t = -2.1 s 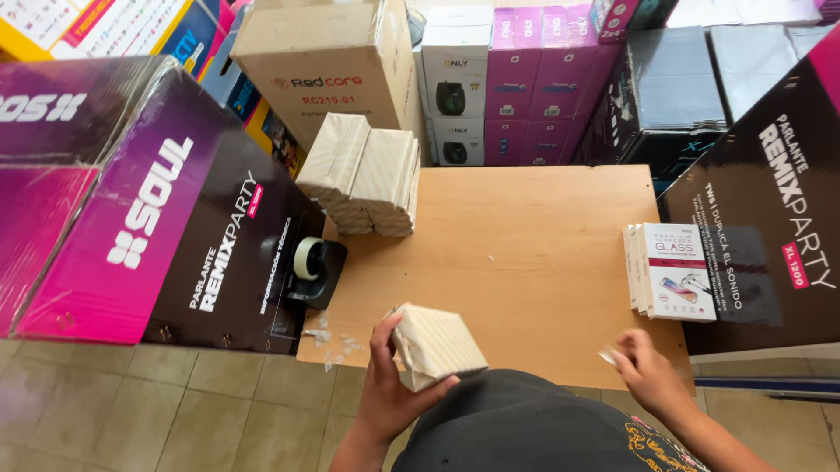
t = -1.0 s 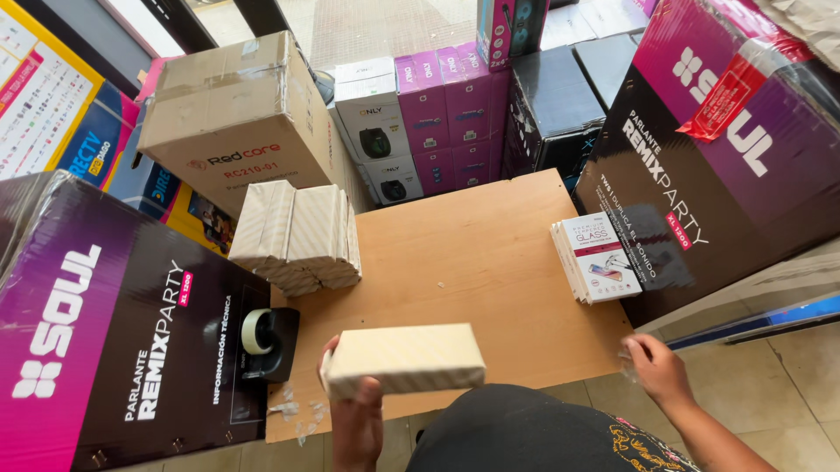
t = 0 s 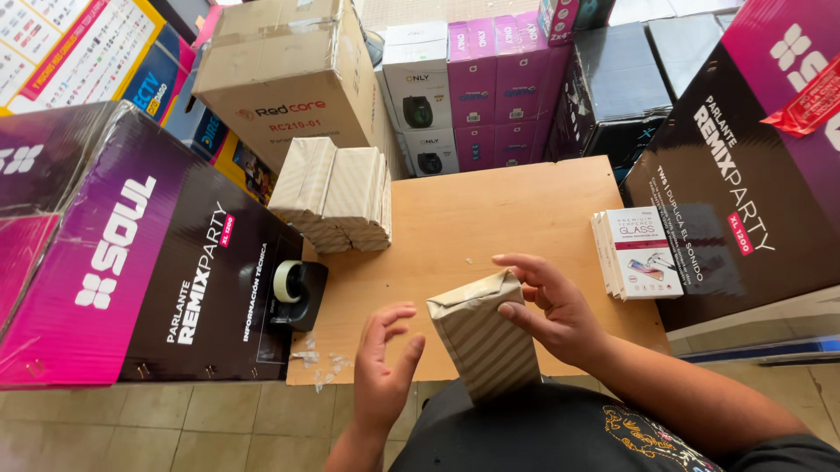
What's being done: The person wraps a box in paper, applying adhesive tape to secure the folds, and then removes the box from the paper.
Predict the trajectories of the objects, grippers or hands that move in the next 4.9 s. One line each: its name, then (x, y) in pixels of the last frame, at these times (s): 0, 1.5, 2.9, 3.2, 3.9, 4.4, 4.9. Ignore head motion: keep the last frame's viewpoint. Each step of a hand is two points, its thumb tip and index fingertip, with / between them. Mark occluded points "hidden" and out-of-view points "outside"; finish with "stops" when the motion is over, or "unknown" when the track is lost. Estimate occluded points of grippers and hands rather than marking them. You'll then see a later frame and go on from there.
box wrapped in striped beige paper: (483, 336) (484, 335) (488, 339) (480, 345) (461, 369) (457, 379) (485, 374)
left hand: (422, 337)/(413, 312) (512, 351)/(477, 306) (541, 392)/(483, 284) (531, 402)/(482, 305) (473, 369)/(466, 312) (455, 332)/(447, 334) (482, 329)/(473, 331)
right hand: (500, 308)/(494, 260) (509, 299)/(497, 292) (502, 323)/(492, 294) (490, 336)/(481, 309) (477, 337)/(473, 334) (461, 349)/(452, 346) (493, 351)/(491, 348)

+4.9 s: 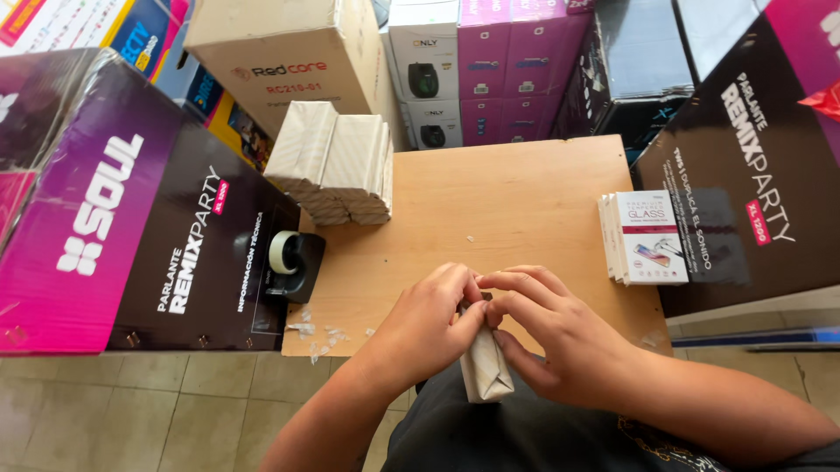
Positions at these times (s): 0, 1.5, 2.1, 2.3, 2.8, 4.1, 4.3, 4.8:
box wrapped in striped beige paper: (483, 357) (558, 354) (584, 361) (589, 363) (588, 359) (550, 333) (550, 330) (514, 323)
small piece of clear tape: hidden hidden hidden (745, 335) (795, 376) (660, 349) stops
left hand: (481, 310)/(472, 312) (560, 305)/(554, 305) (594, 309)/(587, 306) (602, 312)/(594, 308) (603, 311)/(597, 311) (548, 277)/(546, 285) (545, 272)/(544, 280) (479, 293)/(483, 280)
right hand: (493, 334)/(491, 331) (582, 334)/(585, 319) (620, 336)/(617, 339) (630, 341)/(623, 346) (665, 349)/(655, 354) (656, 355)/(658, 357) (653, 352)/(662, 363) (669, 353)/(677, 358)

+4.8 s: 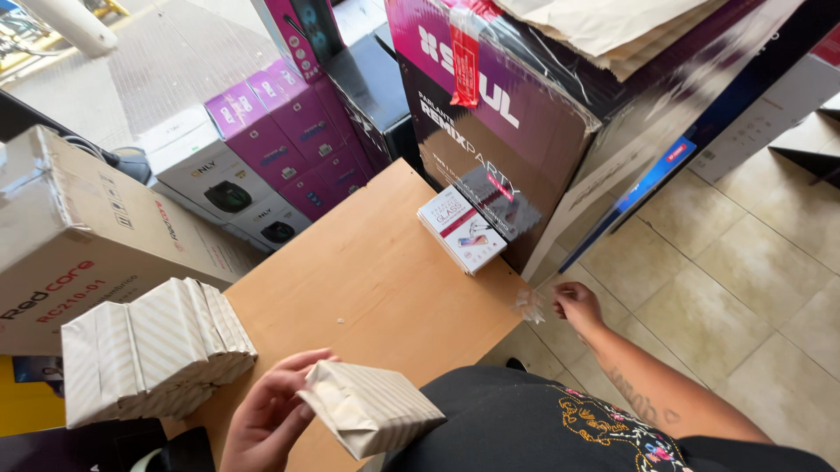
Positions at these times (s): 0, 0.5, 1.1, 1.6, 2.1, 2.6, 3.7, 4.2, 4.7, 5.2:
box wrapped in striped beige paper: (371, 406) (392, 360) (387, 364) (364, 387) (350, 409) (358, 411) (392, 425) (375, 427) (382, 426) (401, 397)
left hand: (324, 406)/(320, 391) (322, 362)/(317, 365) unknown
right hand: (548, 291)/(557, 289) (479, 387)/(443, 317) (463, 336)/(456, 321) (432, 352)/(421, 328) (407, 404)/(389, 369) (434, 379)/(417, 355) (483, 379)/(457, 352) (455, 404)/(441, 366) (476, 384)/(454, 376) (496, 368)/(496, 364)

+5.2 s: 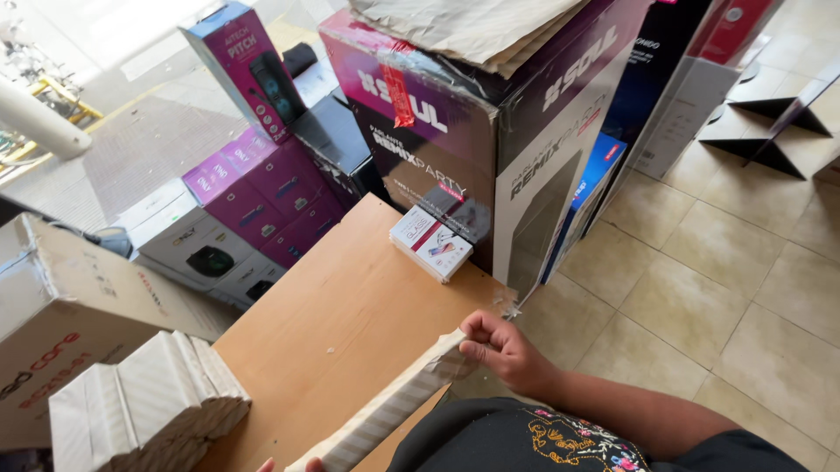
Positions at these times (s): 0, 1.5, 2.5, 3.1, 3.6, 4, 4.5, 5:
box wrapped in striped beige paper: (391, 406) (412, 418) (416, 418) (417, 413) (417, 419) (415, 422) (422, 424) (419, 416)
left hand: (320, 443)/(310, 425) (353, 443)/(328, 420) outside/(347, 442) outside/(345, 447) outside/(338, 451) outside/(339, 455) outside outside
right hand: (464, 344)/(464, 342) (502, 393)/(452, 342) (465, 355)/(441, 329) (474, 360)/(447, 328) (477, 359)/(454, 323) (470, 370)/(437, 326) (473, 389)/(452, 375) (467, 372)/(455, 362)

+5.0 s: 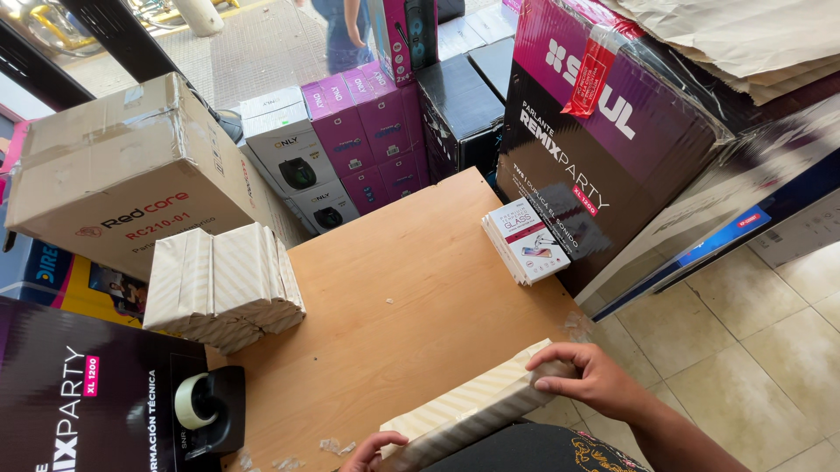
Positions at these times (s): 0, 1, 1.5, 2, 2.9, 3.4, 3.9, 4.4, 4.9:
box wrapped in striped beige paper: (470, 405) (451, 397) (424, 364) (455, 342) (446, 328) (451, 325) stops
left hand: (407, 466)/(406, 434) (394, 443)/(381, 422) (409, 396)/(405, 383) (407, 353)/(422, 357) (423, 354)/(410, 350) (436, 342)/(425, 348) (437, 345)/(423, 349) (441, 353)/(430, 352) (432, 359)/(428, 364)
right hand: (539, 387)/(529, 372) (515, 396)/(507, 381) (504, 399)/(497, 385) (545, 337)/(494, 312) (493, 375)/(484, 336) (499, 374)/(491, 336) (498, 371)/(488, 336) (498, 366)/(487, 335) (495, 361)/(485, 334)

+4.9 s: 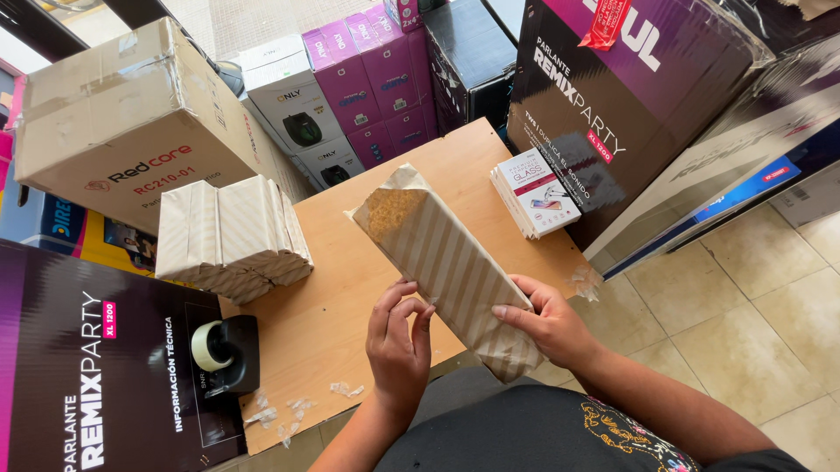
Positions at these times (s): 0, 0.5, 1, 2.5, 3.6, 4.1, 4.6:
box wrapped in striped beige paper: (449, 271) (456, 263) (470, 262) (473, 267) (444, 286) (441, 293) (440, 278)
small piece of clear tape: (432, 304) (423, 302) (299, 406) (306, 430) hidden hidden hidden
left hand: (432, 306)/(428, 310) (423, 307)/(420, 313) (307, 404)/(306, 411) (313, 411)/(312, 422) (388, 303)/(397, 288) (407, 303)/(420, 296) (391, 309)/(413, 313)
right hand: (497, 310)/(488, 285) (503, 302)/(497, 279) (515, 297)/(508, 275) (515, 300)/(508, 277) (484, 320)/(482, 294) (495, 312)/(480, 291) (508, 268)/(504, 248)

